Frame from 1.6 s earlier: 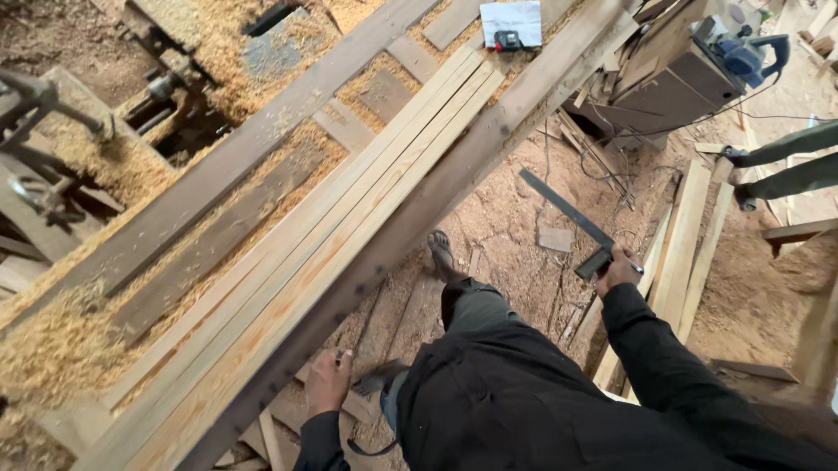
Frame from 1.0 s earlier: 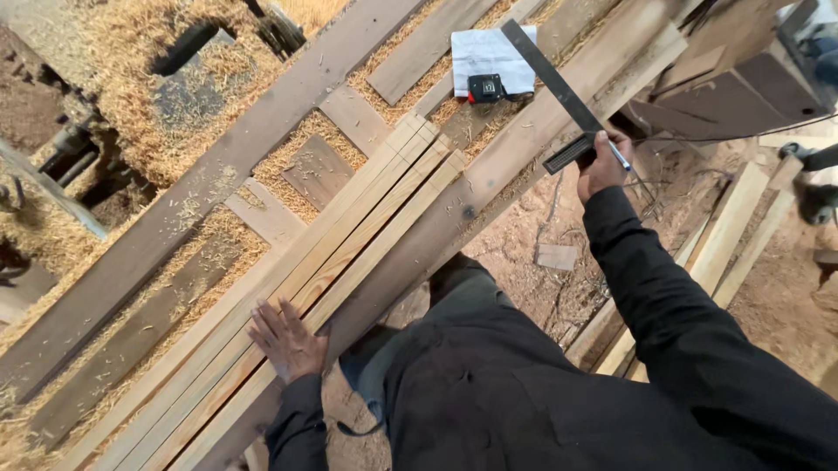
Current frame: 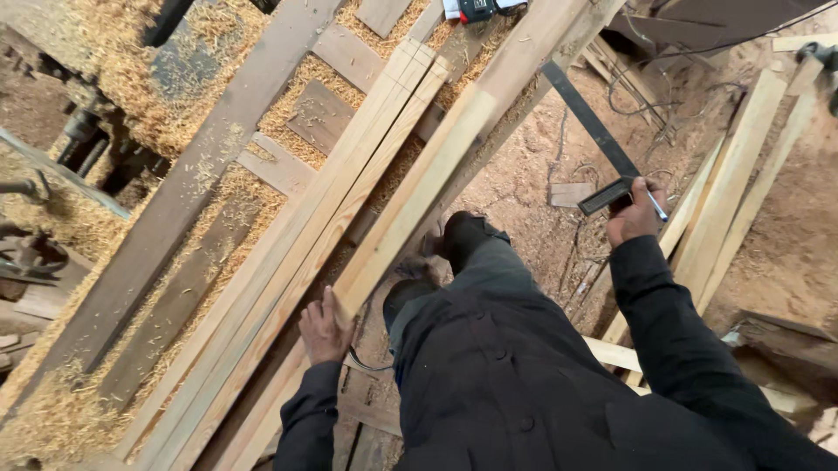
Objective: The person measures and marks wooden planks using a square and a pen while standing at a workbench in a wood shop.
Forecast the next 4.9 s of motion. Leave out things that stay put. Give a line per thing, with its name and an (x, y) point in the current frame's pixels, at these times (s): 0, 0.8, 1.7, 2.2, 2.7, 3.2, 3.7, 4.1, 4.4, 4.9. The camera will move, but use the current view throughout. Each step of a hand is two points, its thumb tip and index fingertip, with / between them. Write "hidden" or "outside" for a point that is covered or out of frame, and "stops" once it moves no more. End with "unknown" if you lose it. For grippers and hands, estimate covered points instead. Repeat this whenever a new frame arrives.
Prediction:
black try square: (600, 135) (606, 155) (568, 155) (443, 182) (361, 152) (437, 159) (445, 176) (446, 174) (442, 172) (440, 164)
blue and white pen: (655, 204) (642, 228) (618, 221) (482, 191) (450, 201) (500, 208) (508, 210) (523, 173) (481, 156) (459, 159)
long pale wooden plank: (334, 314) (331, 291) (286, 263) (329, 320) stops
left hand: (348, 316)/(324, 286) (314, 310)/(311, 325) (314, 275)/(268, 244) (403, 227)/(388, 190) (356, 156)/(365, 163) (405, 193)/(376, 169) (447, 215)/(410, 163) (437, 210)/(411, 162) (442, 204)/(413, 161) (438, 197)/(413, 155)
right hand: (639, 176)/(644, 178) (636, 205)/(639, 206) (603, 199)/(608, 197) (460, 202)/(450, 167) (435, 218)/(436, 190) (483, 212)/(490, 192) (493, 218)/(494, 199) (510, 173)/(506, 166) (473, 152)/(472, 141) (445, 153)/(437, 141)

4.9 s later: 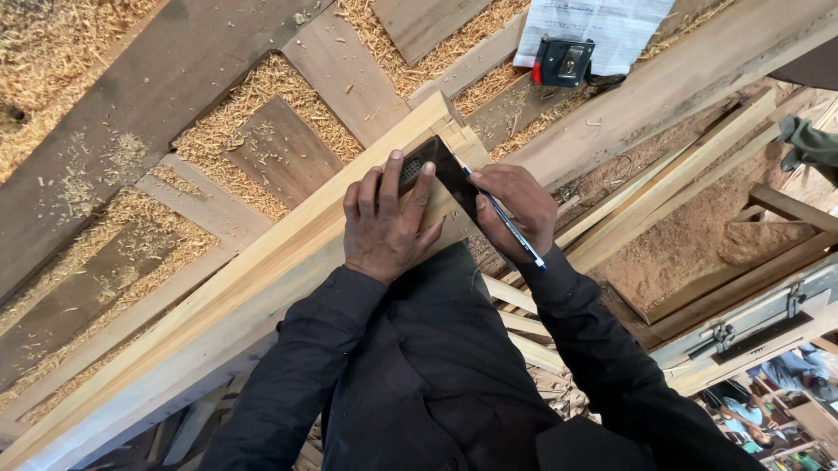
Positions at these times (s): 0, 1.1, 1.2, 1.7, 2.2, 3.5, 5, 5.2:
black try square: (460, 184) (439, 207) (435, 209) (435, 200) (443, 208) (467, 238) (475, 250) (480, 254)
blue and white pen: (504, 218) (497, 229) (484, 233) (476, 237) (502, 246) (508, 286) (524, 283) (539, 292)
long pale wooden plank: (255, 311) (255, 311) (255, 311) (255, 311) (255, 311) (244, 355) (267, 354) (267, 354)
left hand: (439, 218)/(429, 166) (424, 235)/(403, 182) (416, 236)/(397, 186) (418, 230)/(401, 182) (419, 233)/(405, 186) (235, 437)/(206, 418) (446, 258)/(453, 237) (443, 256)/(453, 234)
right hand: (483, 194)/(478, 176) (477, 211)/(471, 187) (464, 213)/(458, 191) (447, 209)/(439, 191) (470, 226)/(461, 212) (495, 275)/(490, 268) (496, 258)/(494, 243) (509, 270)/(502, 253)

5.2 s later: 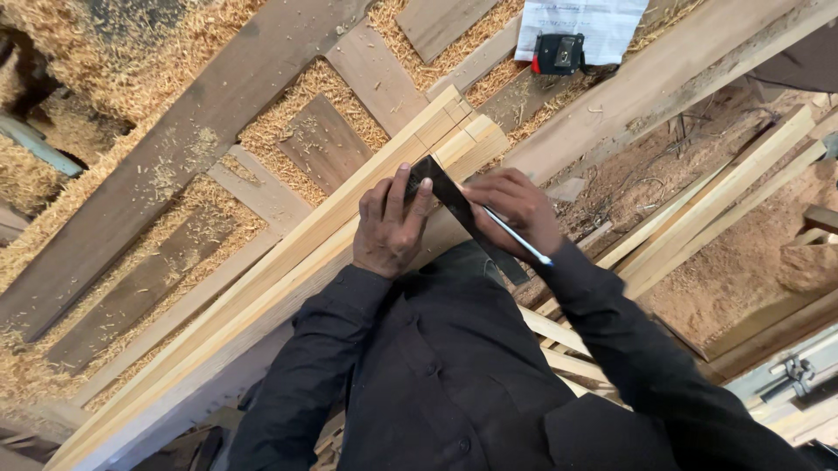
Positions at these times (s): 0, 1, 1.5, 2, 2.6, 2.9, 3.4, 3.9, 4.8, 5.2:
black try square: (456, 200) (472, 167) (484, 178) (600, 157) (578, 199) (564, 199) (547, 198) (549, 194) (520, 228) (465, 166)
blue and white pen: (508, 230) (518, 194) (538, 223) (600, 252) (582, 283) (572, 283) (550, 276) (558, 270) (516, 247) (498, 237)
long pale wooden plank: (281, 304) (281, 304) (281, 304) (225, 328) outside outside (120, 369) (194, 346) (288, 225) (218, 320)
left hand: (424, 204)/(427, 178) (443, 176)/(446, 146) (448, 187)/(450, 152) (221, 395)/(162, 386) outside outside outside outside/(101, 437) (146, 412)/(169, 387) (197, 369)/(190, 378)
right hand: (480, 211)/(470, 191) (487, 170)/(481, 150) (509, 208)/(501, 201) (584, 210)/(562, 216) (568, 246)/(547, 247) (556, 245)/(535, 248) (538, 242)/(521, 243) (541, 235)/(525, 237) (519, 193)/(506, 185) (473, 211)/(464, 215)

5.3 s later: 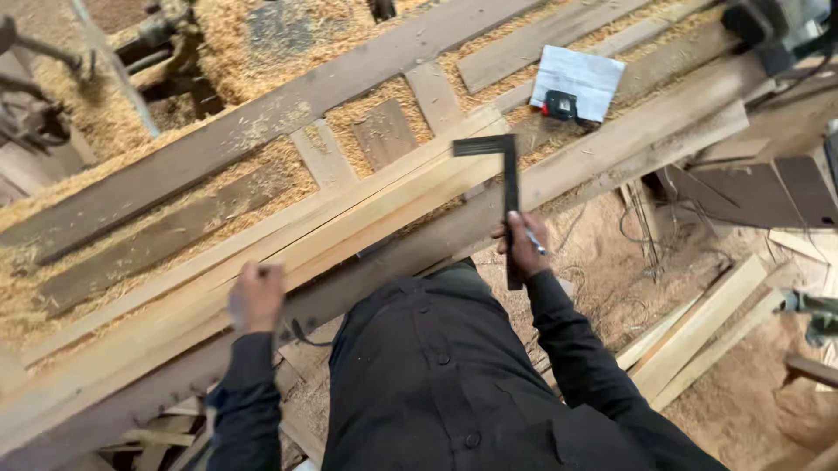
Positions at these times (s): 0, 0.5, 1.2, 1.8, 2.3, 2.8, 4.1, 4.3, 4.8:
black try square: (511, 181) (492, 171) (504, 159) (506, 154) (505, 158) (486, 163) (490, 165) (489, 161) (482, 175)
blue and white pen: (533, 239) (522, 217) (568, 177) (529, 148) (557, 178) (510, 160) (527, 170) (517, 171) (511, 217)
left hand: (278, 268)/(262, 271) (477, 196)/(474, 138) (485, 186)/(478, 134) (484, 180)/(480, 131) (480, 184)/(478, 134) (470, 188)/(462, 141) (464, 186)/(466, 138) (465, 187)/(466, 138) (439, 222)/(438, 172)
right hand: (512, 212)/(502, 221) (505, 193)/(500, 210) (564, 160)/(566, 149) (514, 138)/(511, 123) (530, 170)/(525, 159) (499, 151)/(497, 134) (506, 161)/(505, 152) (497, 154)/(497, 145) (506, 208)/(503, 227)

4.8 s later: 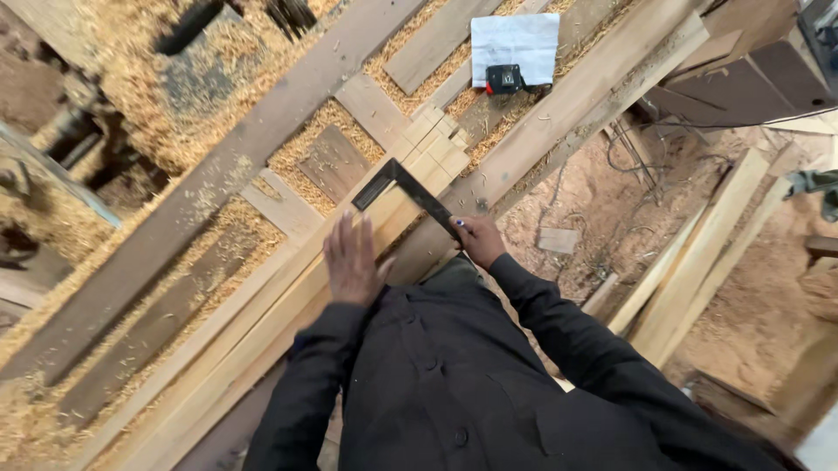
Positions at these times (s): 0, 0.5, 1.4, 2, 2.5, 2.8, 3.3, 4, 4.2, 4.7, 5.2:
black try square: (418, 192) (414, 164) (411, 187) (406, 179) (408, 179) (411, 172) (418, 157) (429, 176) (441, 174) (458, 182) (481, 174)
blue and white pen: (461, 225) (462, 203) (484, 195) (429, 182) (448, 201) (453, 170) (442, 164) (478, 192) (494, 192) (510, 207) (536, 213)
long pale wooden plank: (281, 327) (261, 308) (273, 241) (273, 241) (273, 241) (273, 241) (273, 241) (273, 241) (273, 241) (241, 333) (227, 340)
left hand: (388, 260)/(365, 217) (313, 277)/(309, 244) (383, 197)/(375, 166) (387, 195)/(376, 159) (385, 191)/(375, 159) (393, 183)/(380, 152) (399, 170)/(388, 140) (398, 186)/(383, 149) (366, 240)/(328, 200) (243, 360)/(211, 348) (239, 344)/(202, 352)
right hand: (453, 220)/(457, 236) (452, 198)/(452, 220) (466, 171)/(453, 182) (414, 172)/(406, 158) (429, 186)/(418, 176) (437, 158)/(429, 146) (426, 152)/(417, 136) (452, 194)/(453, 204) (461, 195)/(457, 208) (476, 203)/(473, 208) (503, 201)/(495, 210)

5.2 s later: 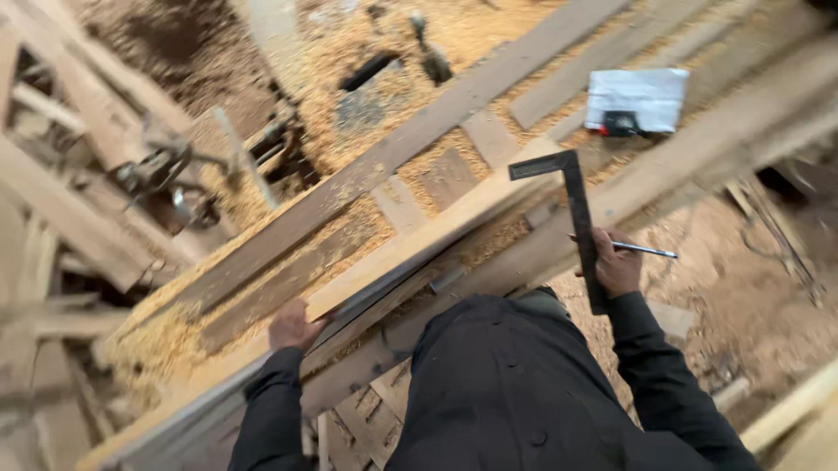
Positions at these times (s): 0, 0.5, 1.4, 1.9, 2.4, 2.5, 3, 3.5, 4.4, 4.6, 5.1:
black try square: (577, 203) (606, 217) (626, 209) (639, 240) (632, 257) (638, 257) (631, 259) (633, 234) (570, 222) (574, 217) (582, 214)
blue and white pen: (628, 246) (655, 266) (672, 260) (690, 293) (683, 309) (689, 313) (681, 311) (681, 283) (623, 236) (626, 239) (647, 223)
long pale wooden plank: (334, 301) (328, 239) (321, 204) stops
long pale wooden plank with orange grain: (354, 327) (354, 327) (389, 295) (379, 290) (382, 294) (383, 292) (382, 280) (390, 301) (418, 324) stops
left hand: (336, 314)/(306, 314) (331, 254)/(301, 262) (424, 296)/(411, 265) (402, 298)/(381, 269) (397, 306)/(387, 279) (392, 297)/(385, 277) (392, 281)/(373, 277) (413, 311)/(400, 277) (545, 247)/(532, 198) (565, 236)/(554, 188) (563, 236)/(558, 192)
right hand: (596, 230)/(586, 238) (623, 244)/(613, 254) (640, 236)/(626, 247) (658, 271)/(647, 281) (649, 286)/(636, 294) (652, 287)/(639, 295) (647, 288)/(636, 295) (647, 260)/(636, 271) (590, 238)/(588, 246) (593, 242)/(593, 251) (626, 210)/(619, 204)

